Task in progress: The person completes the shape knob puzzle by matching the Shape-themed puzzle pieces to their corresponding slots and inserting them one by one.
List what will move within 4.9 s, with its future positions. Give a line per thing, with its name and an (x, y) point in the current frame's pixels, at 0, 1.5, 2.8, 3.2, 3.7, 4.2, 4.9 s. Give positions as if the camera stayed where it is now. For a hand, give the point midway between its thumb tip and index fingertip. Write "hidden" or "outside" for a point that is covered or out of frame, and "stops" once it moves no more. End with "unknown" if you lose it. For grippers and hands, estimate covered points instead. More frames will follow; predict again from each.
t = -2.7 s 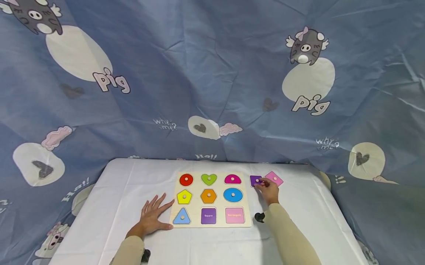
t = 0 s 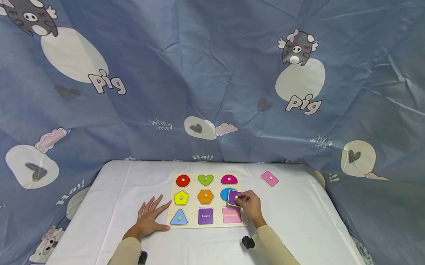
purple square puzzle piece: (235, 198) (208, 213) (206, 215) stops
right hand: (232, 198) (202, 213) (200, 215) (209, 209) (241, 191) (266, 181) (266, 180)

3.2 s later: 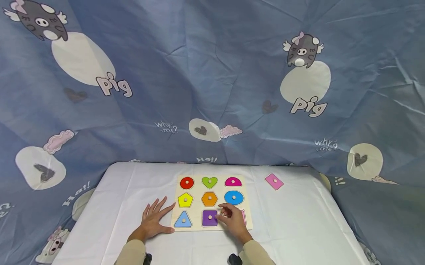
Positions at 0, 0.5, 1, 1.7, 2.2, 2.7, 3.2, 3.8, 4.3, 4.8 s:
pink rectangle puzzle piece: (274, 182) (274, 182) (274, 182) (273, 181) (270, 185) (263, 193) (258, 203) (242, 212) (238, 217) (236, 217)
right hand: (213, 211) (245, 194) (271, 184) (270, 182) (268, 185) (261, 193) (254, 202) (239, 210) (234, 215) (232, 216)

